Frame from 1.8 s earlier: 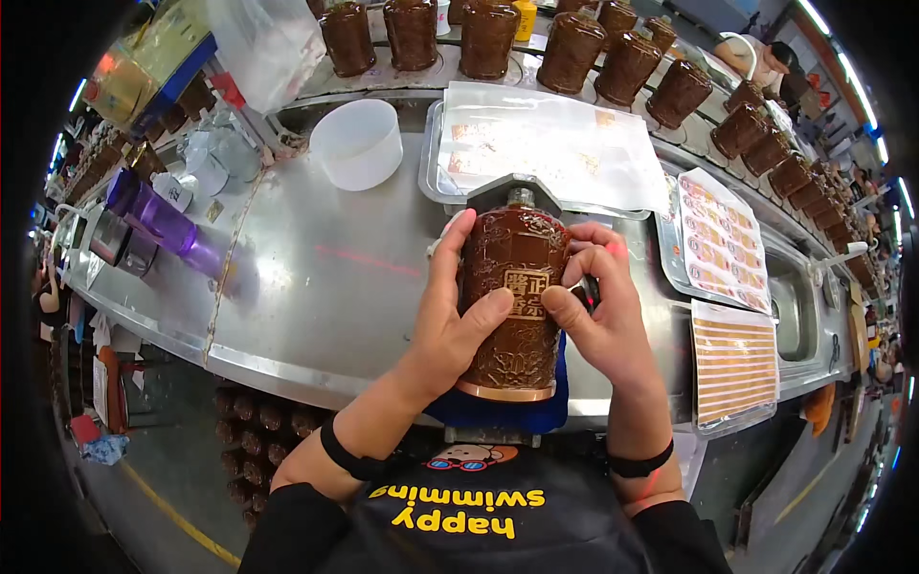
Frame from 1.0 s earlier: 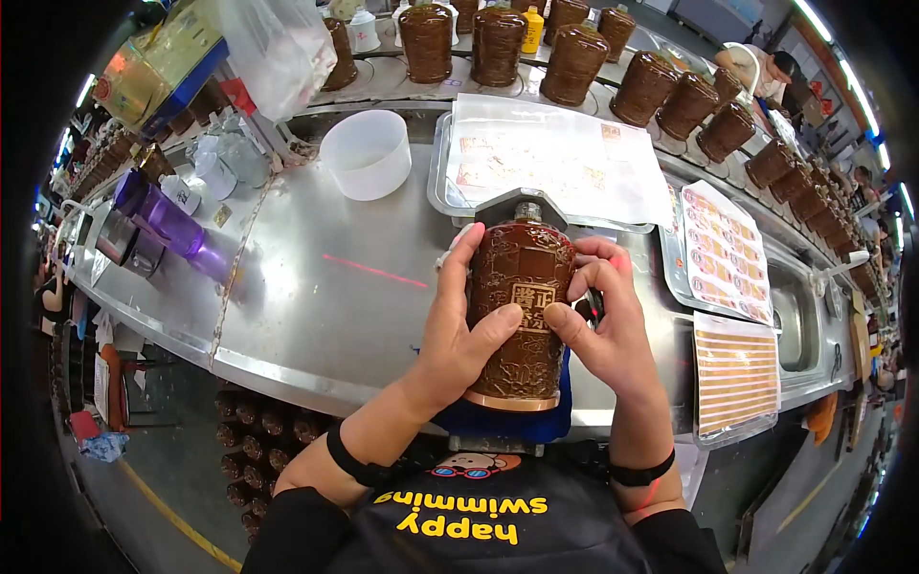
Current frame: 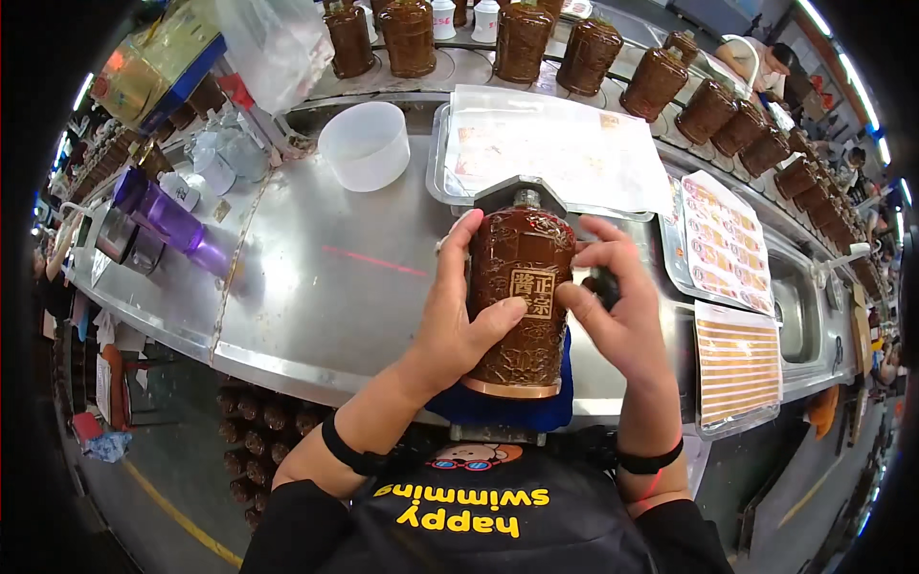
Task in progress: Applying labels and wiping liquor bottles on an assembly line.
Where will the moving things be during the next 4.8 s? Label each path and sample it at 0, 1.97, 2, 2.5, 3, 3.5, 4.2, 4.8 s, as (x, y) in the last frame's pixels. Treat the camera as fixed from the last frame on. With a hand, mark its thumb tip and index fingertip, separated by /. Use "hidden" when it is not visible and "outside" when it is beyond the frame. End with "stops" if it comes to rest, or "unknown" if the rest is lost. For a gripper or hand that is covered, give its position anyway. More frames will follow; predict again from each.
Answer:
brown embossed liquor bottle with gold base band: (518, 297) (476, 262) (472, 261) (463, 254) (458, 244) (471, 243) stops
green squeegee with black grip: (602, 290) (494, 210) (470, 221) (520, 173) (554, 277) (559, 275) (539, 230) (547, 298)
small white wiping cloth: (439, 247) (419, 258) (415, 258) (422, 256) (473, 243) (481, 256) (418, 252) (410, 259)
left hand: (520, 304)/(479, 219) (480, 361)/(447, 259) (479, 356)/(441, 257) (464, 336)/(415, 246) (469, 327)/(496, 247) (477, 332)/(498, 268) (458, 326)/(439, 241) (459, 321)/(413, 235)
right hand: (566, 288)/(581, 261) (496, 233)/(503, 213) (485, 242)/(493, 223) (507, 182)/(512, 161) (552, 267)/(558, 258) (560, 255)/(564, 248) (520, 228)/(532, 213) (544, 271)/(547, 269)

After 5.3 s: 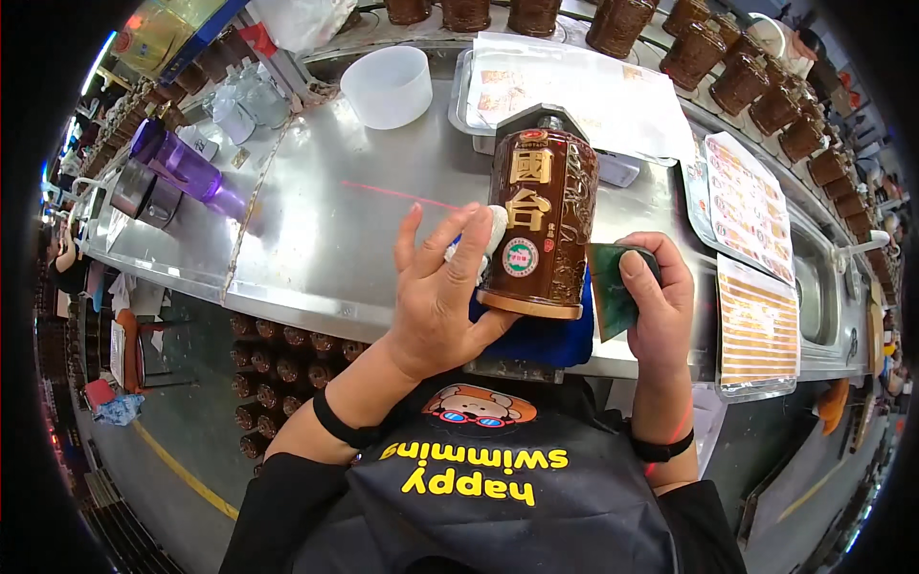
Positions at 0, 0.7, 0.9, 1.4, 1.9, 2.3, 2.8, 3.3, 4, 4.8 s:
brown embossed liquor bottle with gold base band: (538, 221) (532, 215) (531, 215) (523, 217) (516, 213) (530, 224) (347, 354) (152, 399) (212, 266) (240, 255)
green squeegee with black grip: (619, 287) (570, 328) (557, 331) (544, 370) (622, 296) (583, 306) (529, 348) (306, 298) (222, 275) hidden
small white wiping cloth: (485, 232) (471, 237) (470, 219) (466, 222) (443, 170) (254, 272) (146, 366) (109, 411) (192, 277) (231, 262)
left hand: (510, 301)/(479, 208) (505, 300)/(462, 205) (509, 295)/(457, 198) (507, 297)/(454, 195) (470, 221)/(456, 149) (524, 99)/(538, 134) (162, 260)/(216, 193) (129, 398)/(123, 396) (201, 261)/(198, 269) (238, 254)/(235, 254)
right hand: (623, 256)/(620, 245) (563, 346)/(569, 321) (558, 351)/(562, 326) (549, 361)/(543, 344) (618, 297)/(620, 259) (553, 304)/(583, 243) (484, 350)/(512, 270) (248, 329)/(206, 317) (243, 297)/(218, 294) (235, 307)/(202, 305)

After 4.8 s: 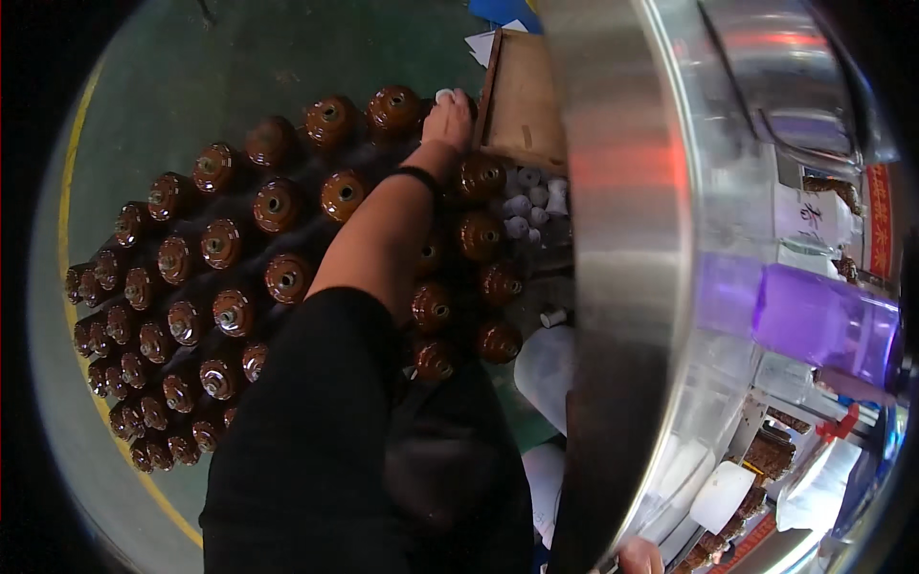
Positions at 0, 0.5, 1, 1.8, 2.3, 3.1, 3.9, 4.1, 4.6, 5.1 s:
brown embossed liquor bottle: hidden hidden (749, 485) outside outside outside outside outside outside outside
small white wiping cloth: (445, 98) hidden hidden outside hidden hidden hidden hidden hidden outside
label decal with large gold characters: hidden hidden hidden hidden hidden hidden (628, 572) outside (635, 545) outside
left hand: (464, 113)/(460, 102) (454, 364)/(470, 343) (453, 551)/(456, 521) outside outside outside outside outside outside outside
right hand: outside outside (778, 462)/(794, 450) outside outside outside outside outside (643, 547)/(644, 547) outside

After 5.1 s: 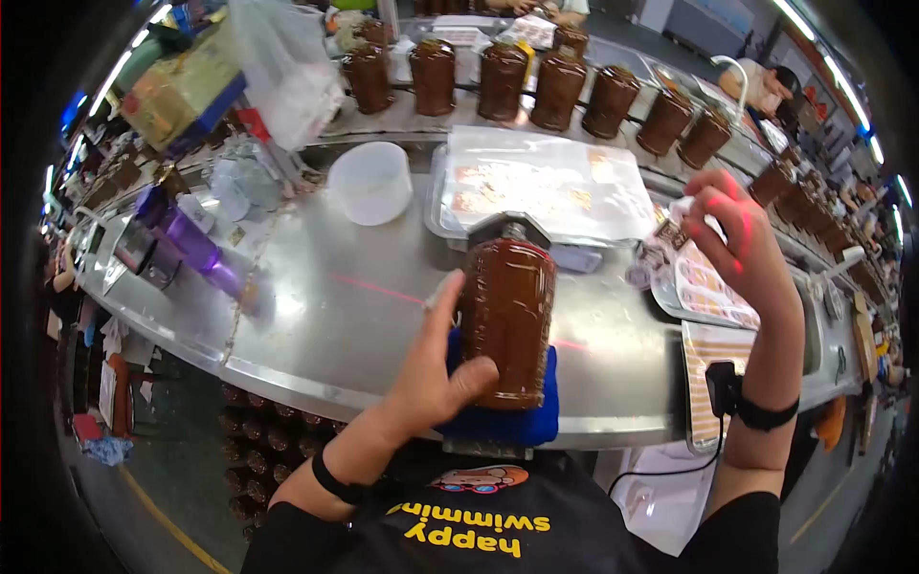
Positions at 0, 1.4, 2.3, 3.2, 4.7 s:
brown embossed liquor bottle: (507, 319) (501, 290) (499, 302) (493, 299) (488, 297)
green squeegee with black grip: hidden (688, 219) (554, 240) (543, 233) (538, 230)
small white wiping cloth: (435, 298) (429, 296) (425, 275) (421, 269) hidden
label decal with large gold characters: (659, 250) (574, 284) (509, 296) (500, 290) (498, 289)
left hand: (496, 368)/(451, 276) (500, 387)/(461, 272) (505, 320)/(455, 254) (498, 312)/(451, 249) (494, 302)/(450, 244)
right hand: (691, 225)/(706, 222) (626, 231)/(642, 220) (515, 242)/(530, 238) (503, 233)/(521, 229) (499, 234)/(518, 229)

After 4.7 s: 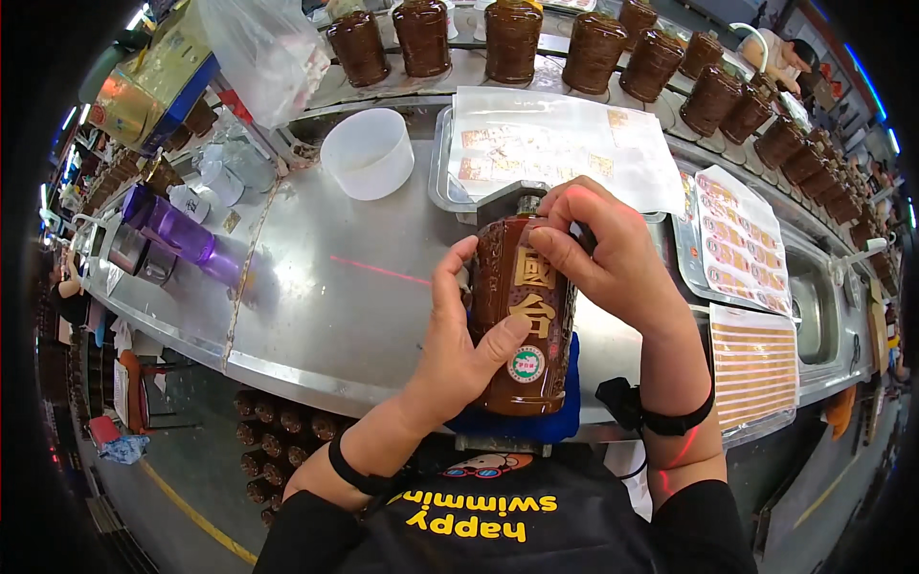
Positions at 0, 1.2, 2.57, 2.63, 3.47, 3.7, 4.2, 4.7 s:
brown embossed liquor bottle: (521, 313) (509, 297) (523, 301) (523, 300) (521, 309) (517, 306) (515, 306) (514, 299)
green squeegee with black grip: (582, 235) (587, 326) hidden hidden hidden hidden hidden (576, 205)
small white wiping cloth: hidden hidden (530, 321) (527, 325) (514, 293) (515, 247) (483, 206) (476, 198)
label decal with large gold characters: (533, 304) (515, 286) (523, 282) (523, 281) (522, 293) stops
left hand: (529, 322)/(477, 244) (502, 297)/(461, 234) (514, 362)/(560, 347) (513, 368)/(558, 354) (517, 347)/(527, 283) (530, 299)/(534, 230) (502, 232)/(487, 201) (508, 250)/(493, 204)
right hand: (536, 241)/(558, 233) (537, 371)/(534, 318) (562, 365)/(580, 308) (563, 365)/(582, 308) (537, 370)/(542, 313) (535, 372)/(539, 312) (580, 341)/(587, 278) (563, 195)/(568, 167)

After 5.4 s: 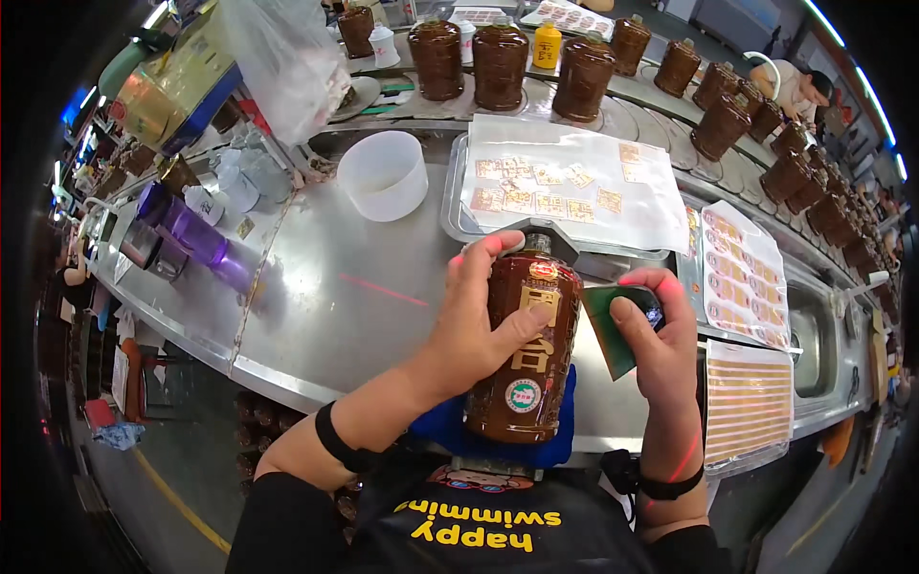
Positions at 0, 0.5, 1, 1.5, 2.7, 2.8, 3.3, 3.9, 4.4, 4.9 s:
green squeegee with black grip: (620, 324) (622, 324) (607, 265) (565, 234) (557, 248) (556, 247) (525, 296) (624, 327) (508, 323) (522, 368)
small white wiping cloth: (503, 244) (502, 243) (519, 288) (520, 302) (479, 268) (478, 268) (465, 274) (527, 290) (473, 321) (468, 333)
left hand: (540, 302)/(515, 247) (530, 291)/(519, 243) (528, 336)/(548, 292) (529, 348)/(547, 310) (473, 298)/(464, 242) (476, 301)/(462, 242) (470, 313)/(454, 249) (529, 352)/(555, 293) (477, 369)/(467, 299) (472, 380)/(454, 308)
right hand: (614, 303)/(624, 285) (618, 302)/(626, 286) (595, 250)/(596, 225) (541, 237)/(541, 219) (531, 246)/(529, 233) (529, 246)/(527, 233) (540, 326)/(532, 313) (625, 302)/(626, 288) (530, 357)/(518, 348) (536, 417)/(531, 403)

